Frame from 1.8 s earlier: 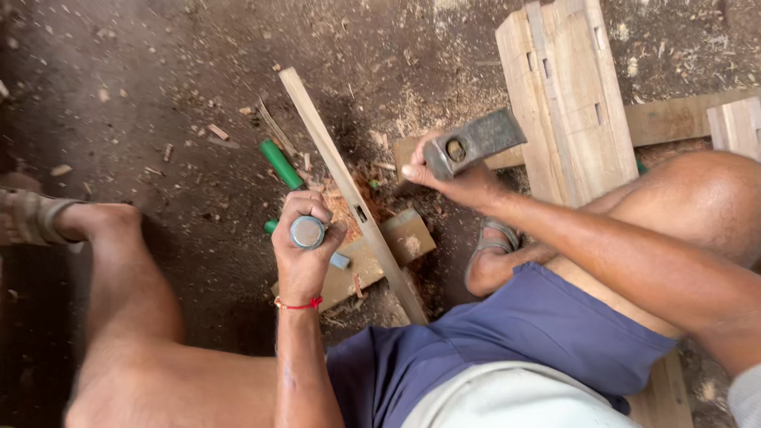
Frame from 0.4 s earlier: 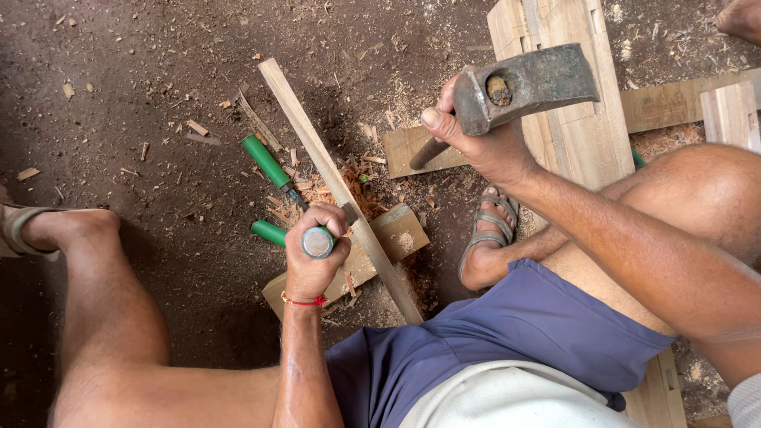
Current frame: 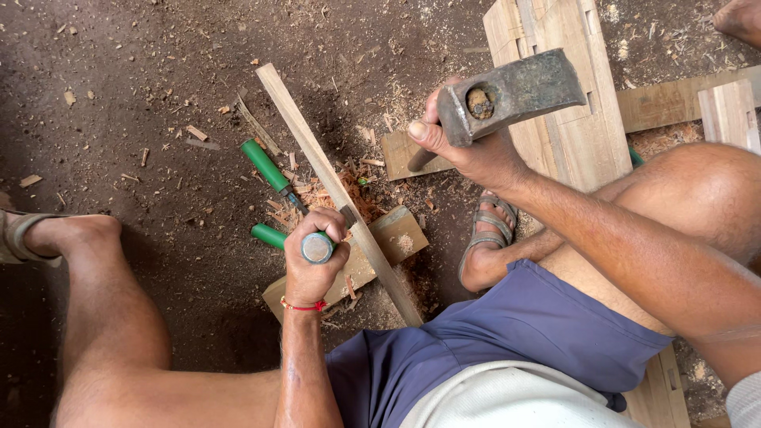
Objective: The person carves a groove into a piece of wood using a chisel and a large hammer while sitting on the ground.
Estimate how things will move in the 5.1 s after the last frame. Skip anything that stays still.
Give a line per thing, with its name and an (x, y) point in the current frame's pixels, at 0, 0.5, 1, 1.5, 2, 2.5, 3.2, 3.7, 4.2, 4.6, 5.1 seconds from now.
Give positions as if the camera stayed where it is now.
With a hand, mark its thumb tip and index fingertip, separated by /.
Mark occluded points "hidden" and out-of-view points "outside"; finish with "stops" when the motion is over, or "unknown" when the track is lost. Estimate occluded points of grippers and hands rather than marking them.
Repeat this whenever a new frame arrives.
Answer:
large adze-head hammer with dark wooden handle: (497, 101) (494, 99) (489, 105) (453, 140) (365, 252) (352, 257) (372, 254) (357, 236) (384, 249) (441, 199) (504, 106)
green-handled chisel with metal cap: (319, 244) (320, 244) (317, 239) (321, 241) hidden hidden hidden hidden hidden (336, 221) (293, 227)
left hand: (346, 248)/(335, 240) (348, 247)/(336, 240) (343, 243)/(334, 234) (346, 244)/(335, 236) (363, 236)/(353, 224) (361, 232)/(351, 223) (370, 221)/(360, 218) (373, 223)/(366, 212) (369, 212)/(363, 210) (372, 225)/(360, 213) (323, 219)/(309, 212)
right hand: (413, 130)/(432, 125) (410, 131)/(429, 126) (409, 137)/(425, 134) (378, 187)/(391, 178) (348, 239)/(347, 213) (377, 232)/(365, 212) (373, 228)/(387, 219) (397, 212)/(380, 197) (372, 237)/(382, 211) (387, 205)/(395, 174) (402, 173)/(428, 173)

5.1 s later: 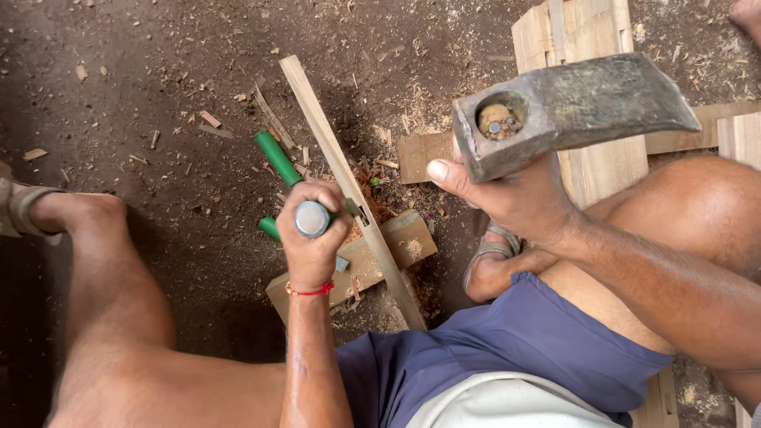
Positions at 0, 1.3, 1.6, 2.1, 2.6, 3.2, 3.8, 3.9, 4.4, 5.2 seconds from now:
large adze-head hammer with dark wooden handle: (553, 114) (491, 140) (483, 144) (468, 160) (379, 202) (369, 227) (379, 215) (382, 201) (542, 100) (516, 112)
green-handled chisel with metal cap: (315, 218) (337, 213) (339, 213) (339, 216) (339, 221) (342, 214) (344, 207) (345, 206) (299, 217) (335, 232)
left hand: (346, 211)/(333, 204) (365, 220)/(356, 209) (368, 220)/(359, 209) (368, 220)/(358, 211) (385, 213)/(367, 186) (383, 213)/(379, 210) (384, 211)/(378, 203) (378, 207)/(371, 200) (339, 202)/(313, 196) (359, 237)/(351, 226)
right hand: (440, 172)/(464, 174) (430, 209)/(429, 178) (427, 215)/(426, 182) (428, 213)/(416, 187) (388, 202)/(388, 195) (405, 214)/(381, 188) (399, 209)/(401, 198) (398, 199)/(388, 195) (425, 134)/(444, 123) (422, 166)/(437, 158)

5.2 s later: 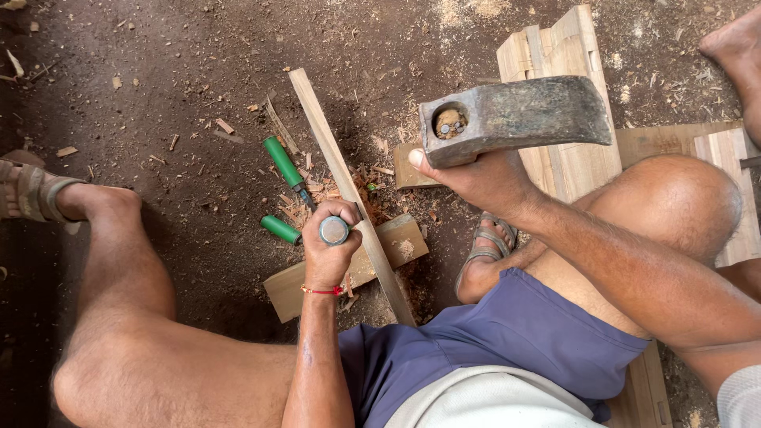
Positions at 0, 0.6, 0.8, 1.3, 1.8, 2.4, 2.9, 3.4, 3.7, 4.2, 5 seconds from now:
large adze-head hammer with dark wooden handle: (502, 119) (443, 202) (393, 223) (411, 238) (481, 178) (487, 152) (466, 165) (384, 220) (383, 222) (402, 223) (478, 146)
green-handled chisel with metal cap: (335, 229) (353, 222) (354, 222) (357, 222) (360, 222) (348, 222) (352, 220) (346, 226) (349, 226) (356, 223) (329, 224)
left hand: (358, 235)/(350, 223) (387, 220)/(375, 208) (386, 214)/(377, 209) (377, 213)/(371, 203) (376, 221)/(369, 210) (372, 226)/(363, 216) (374, 228)/(367, 215) (382, 212)/(372, 208) (379, 209)/(373, 201) (384, 217)/(379, 210) (356, 223)/(340, 214)
right hand: (417, 165)/(432, 160) (385, 218)/(395, 191) (379, 219)/(389, 199) (392, 236)/(406, 209) (401, 210)/(410, 177) (430, 203)/(432, 172) (407, 209)/(405, 181) (371, 207)/(376, 200) (375, 206)/(384, 203) (387, 227)/(404, 209) (420, 194)/(420, 160)

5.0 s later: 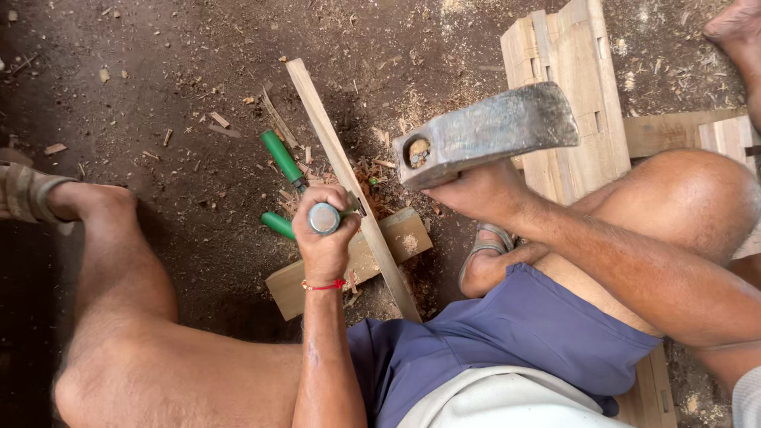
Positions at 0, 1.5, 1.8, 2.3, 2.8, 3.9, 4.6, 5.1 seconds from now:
large adze-head hammer with dark wooden handle: (482, 134) (408, 233) (410, 211) (529, 131) (542, 97) (529, 97) (530, 97) (525, 101)
green-handled chisel with metal cap: (328, 218) (371, 229) (374, 222) (369, 218) (312, 179) (360, 178) (376, 188) (378, 186)
left hand: (356, 216)/(340, 207) (401, 219)/(390, 212) (397, 214)/(393, 202) (384, 218)/(380, 207) (355, 173)/(316, 145) (386, 197)/(380, 176) (387, 211)/(393, 185) (389, 210)/(394, 183)
right hand: (422, 186)/(422, 150) (393, 225)/(400, 203) (405, 212)/(403, 196) (434, 147)/(453, 130) (447, 114)/(455, 110) (450, 110)/(455, 103) (449, 110)/(455, 101) (442, 117)/(448, 108)

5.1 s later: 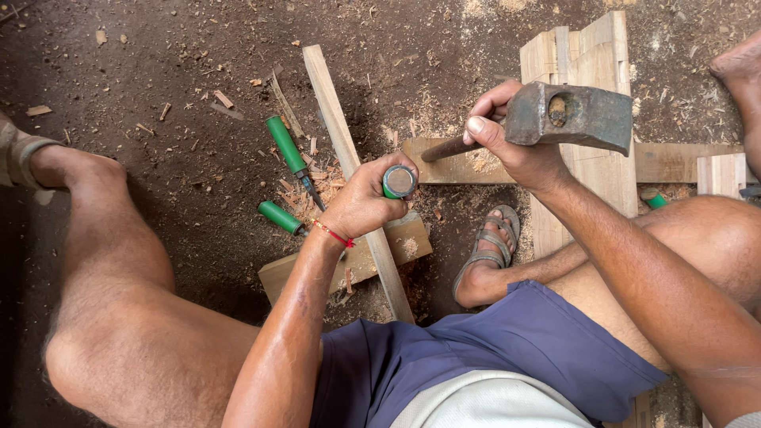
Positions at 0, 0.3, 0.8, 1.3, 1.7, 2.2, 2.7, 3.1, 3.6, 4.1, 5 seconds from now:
large adze-head hammer with dark wooden handle: (556, 117) (554, 118) (552, 120) (551, 121) (545, 129) (440, 181) (471, 205) (418, 186) (548, 156) (567, 113) (456, 199)
green-handled chisel with metal cap: (396, 184) (396, 185) (394, 182) (392, 182) (393, 187) (384, 191) (383, 203) (374, 205) (370, 182) (392, 181) (383, 197)
left hand: (404, 210)/(413, 184) (404, 209)/(413, 183) (404, 209)/(411, 184) (401, 207)/(410, 181) (399, 211)/(411, 187) (412, 214)/(419, 189) (396, 222)/(409, 197) (393, 224)/(409, 196) (390, 201)/(392, 181) (399, 202)/(408, 177) (415, 209)/(414, 182)
right hand: (473, 123)/(479, 115) (467, 127)/(475, 117) (467, 127)/(474, 117) (464, 129)/(472, 119) (452, 139)/(463, 133) (433, 205)/(429, 192) (427, 204)/(418, 188) (427, 195)/(409, 171) (458, 149)/(480, 136) (485, 113)/(506, 108) (426, 207)/(433, 191)

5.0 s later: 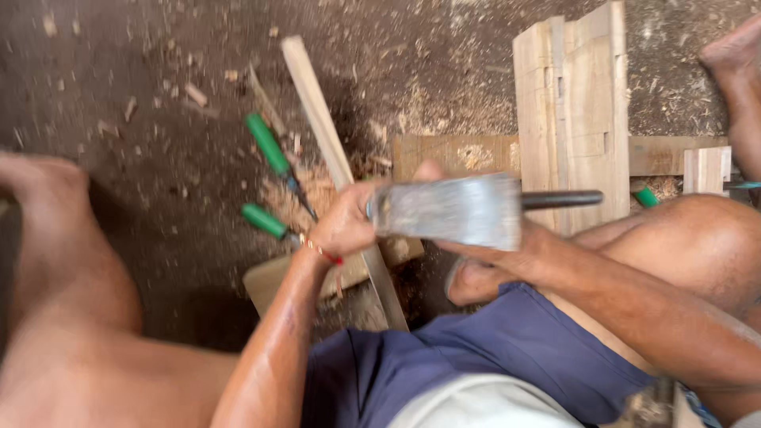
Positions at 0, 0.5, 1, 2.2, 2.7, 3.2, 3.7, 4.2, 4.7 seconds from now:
large adze-head hammer with dark wooden handle: (452, 210) (412, 222) (557, 149) (432, 184) (468, 218) (417, 205) (555, 145) (574, 116) (595, 99)
green-handled chisel with metal cap: (372, 208) (365, 212) (374, 186) (366, 201) (373, 197) (362, 208) (324, 181) (300, 187) (311, 174)
left hand: (408, 221)/(405, 189) (395, 228)/(390, 216) (389, 215)/(396, 189) (394, 222)/(407, 192) (406, 226)/(400, 205) (388, 221)/(395, 199) (332, 156)/(307, 136) (280, 154)/(255, 157) (268, 191)/(243, 186)
right hand: (419, 220)/(426, 203) (397, 216)/(416, 198) (445, 168)/(461, 148) (421, 211)/(408, 174) (398, 231)/(402, 214) (401, 215)/(413, 197) (461, 145)/(482, 131) (484, 119)/(505, 108) (504, 106)/(524, 92)

